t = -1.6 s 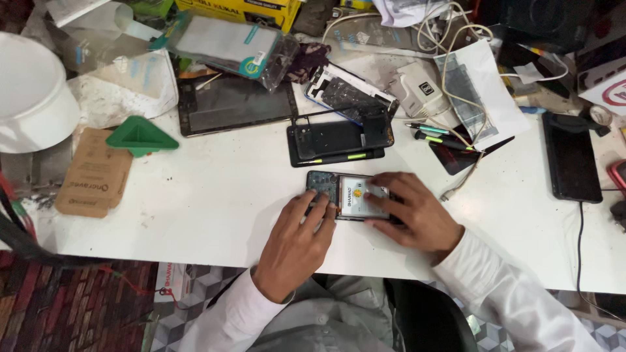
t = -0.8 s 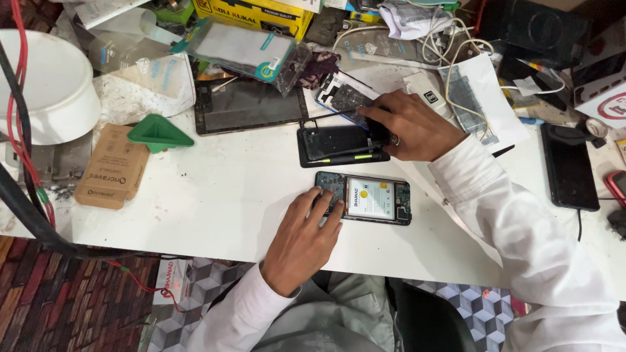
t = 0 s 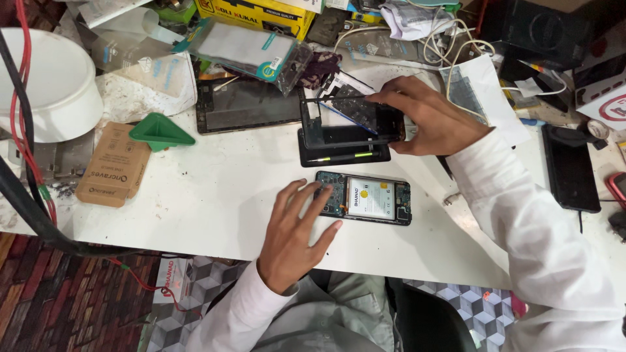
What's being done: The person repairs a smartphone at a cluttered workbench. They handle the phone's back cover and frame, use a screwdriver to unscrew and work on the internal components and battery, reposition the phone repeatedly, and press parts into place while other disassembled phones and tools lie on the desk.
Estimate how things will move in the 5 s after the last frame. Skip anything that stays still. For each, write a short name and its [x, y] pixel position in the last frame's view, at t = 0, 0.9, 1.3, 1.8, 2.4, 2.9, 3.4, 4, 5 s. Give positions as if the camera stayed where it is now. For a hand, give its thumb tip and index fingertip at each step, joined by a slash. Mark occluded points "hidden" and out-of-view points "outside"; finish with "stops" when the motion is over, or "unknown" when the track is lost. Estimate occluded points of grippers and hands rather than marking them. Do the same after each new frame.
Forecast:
black hollow phone frame: [352, 120] [318, 192] [280, 179] [250, 188] [247, 190] stops
left hand: [336, 224]/[328, 187] [310, 231]/[280, 156] [285, 208]/[264, 151] [267, 215]/[232, 165] [271, 217]/[239, 170] [333, 240]/[325, 203] [336, 241]/[328, 207] [338, 243]/[329, 211] [336, 236]/[329, 209]
right hand: [396, 149]/[370, 99] [369, 206]/[331, 165] [348, 201]/[327, 164] [354, 228]/[343, 211] [359, 224]/[342, 209] [357, 227]/[346, 208] [360, 229]/[348, 214] stops

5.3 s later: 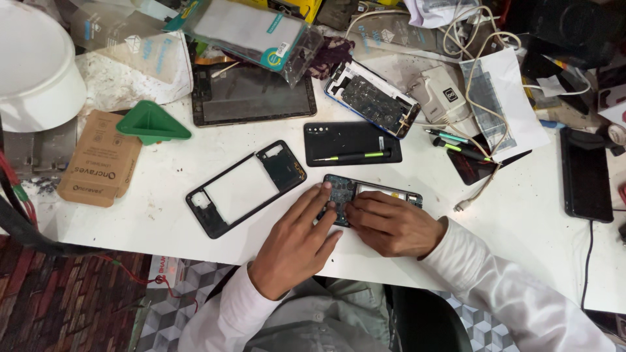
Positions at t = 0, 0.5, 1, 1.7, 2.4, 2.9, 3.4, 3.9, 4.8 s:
right hand: [362, 230]/[357, 222] [366, 224]/[364, 219] [371, 233]/[353, 220] [372, 232]/[361, 225] [372, 232]/[355, 220] [369, 237]/[351, 220] [367, 229]/[356, 220] [369, 231]/[362, 224] [381, 227]/[376, 216]

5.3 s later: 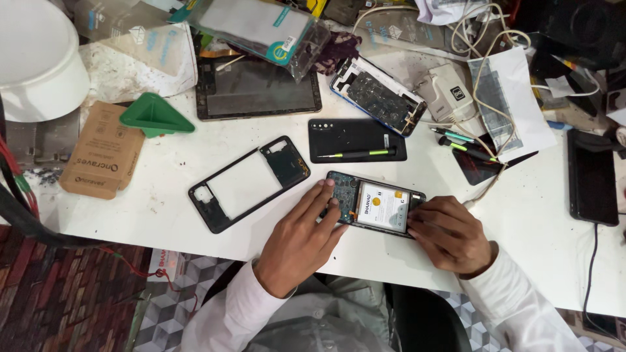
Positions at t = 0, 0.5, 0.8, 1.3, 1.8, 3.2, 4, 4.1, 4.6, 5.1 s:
left hand: [342, 229]/[333, 207] [343, 229]/[334, 205] [343, 227]/[334, 204] [344, 229]/[336, 205] [344, 229]/[335, 208] [335, 224]/[333, 208] [333, 221]/[331, 209] [333, 222]/[330, 208] [331, 221]/[331, 197] [334, 219]/[336, 193]
right hand: [415, 232]/[412, 221] [394, 236]/[386, 219] [367, 228]/[353, 214] [369, 230]/[352, 213] [367, 227]/[350, 213] [361, 231]/[358, 223] [353, 231]/[358, 225] [353, 230]/[355, 224] [362, 219]/[350, 210] [363, 216]/[353, 206]

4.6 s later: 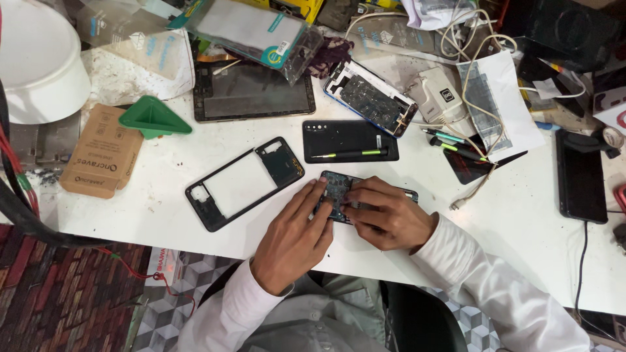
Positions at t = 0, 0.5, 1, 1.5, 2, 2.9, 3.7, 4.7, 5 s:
right hand: [358, 220]/[346, 211] [359, 217]/[348, 207] [362, 219]/[348, 210] [357, 224]/[351, 216] [358, 221]/[350, 212] [359, 222]/[352, 212] [357, 223]/[351, 216] [372, 229]/[357, 218] [370, 222]/[355, 213]

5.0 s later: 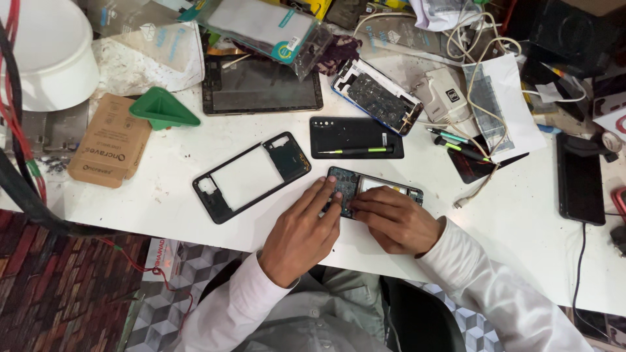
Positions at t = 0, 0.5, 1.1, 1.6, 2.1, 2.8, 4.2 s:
black hollow phone frame: [252, 177] [252, 177] [252, 177] [253, 173] [257, 169] [366, 186] [368, 197]
left hand: [334, 215]/[335, 197] [334, 213]/[335, 192] [333, 214]/[345, 182] [278, 191]/[254, 146] [274, 185]/[246, 137] [377, 217]/[353, 157] [334, 229]/[331, 165]
right hand: [372, 220]/[357, 211] [372, 219]/[354, 209] [371, 214]/[352, 202] [399, 215]/[388, 203] [396, 218]/[392, 208] [398, 185]/[388, 165] [348, 167]/[339, 153]

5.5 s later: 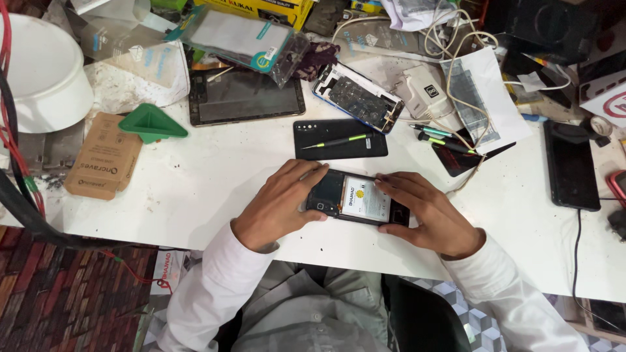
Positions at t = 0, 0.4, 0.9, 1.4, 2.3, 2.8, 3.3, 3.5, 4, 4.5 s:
left hand: [320, 221]/[323, 165] [321, 221]/[325, 169] [320, 228]/[323, 173] [323, 233]/[324, 173] [321, 231]/[323, 177] [325, 239]/[318, 177] [340, 231]/[332, 176] [339, 232]/[331, 178] [337, 234]/[331, 179] [334, 234]/[330, 178]
right hand: [382, 232]/[378, 183] [381, 232]/[376, 179] [371, 230]/[373, 184] [372, 230]/[373, 185] [385, 234]/[383, 188] [384, 235]/[382, 188] [383, 233]/[383, 185] [393, 235]/[395, 183] [400, 241]/[404, 183] [398, 241]/[396, 193]

